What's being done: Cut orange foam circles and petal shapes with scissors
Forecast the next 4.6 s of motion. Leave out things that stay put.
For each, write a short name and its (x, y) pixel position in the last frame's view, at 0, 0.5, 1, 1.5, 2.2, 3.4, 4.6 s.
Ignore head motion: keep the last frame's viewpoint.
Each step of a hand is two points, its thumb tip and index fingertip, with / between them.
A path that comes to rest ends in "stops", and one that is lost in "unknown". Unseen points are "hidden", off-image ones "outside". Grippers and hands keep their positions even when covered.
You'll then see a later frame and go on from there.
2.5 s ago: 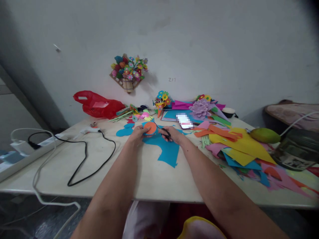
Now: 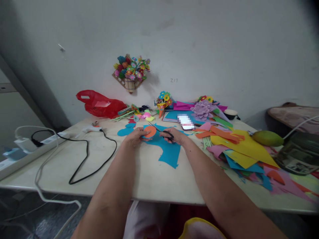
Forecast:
black-handled scissors: (163, 133) (164, 134) (165, 134) (165, 135) (167, 132) (164, 130) (168, 125)
orange foam circle with blue backing: (150, 132) (149, 133) (149, 134) (147, 131) (144, 129) (159, 141) (158, 128)
right hand: (156, 134)/(163, 136) (157, 137)/(163, 138) (157, 137)/(164, 139) (159, 139)/(163, 141) (158, 133)/(166, 136) (159, 138)/(159, 130) (160, 123)/(164, 120)

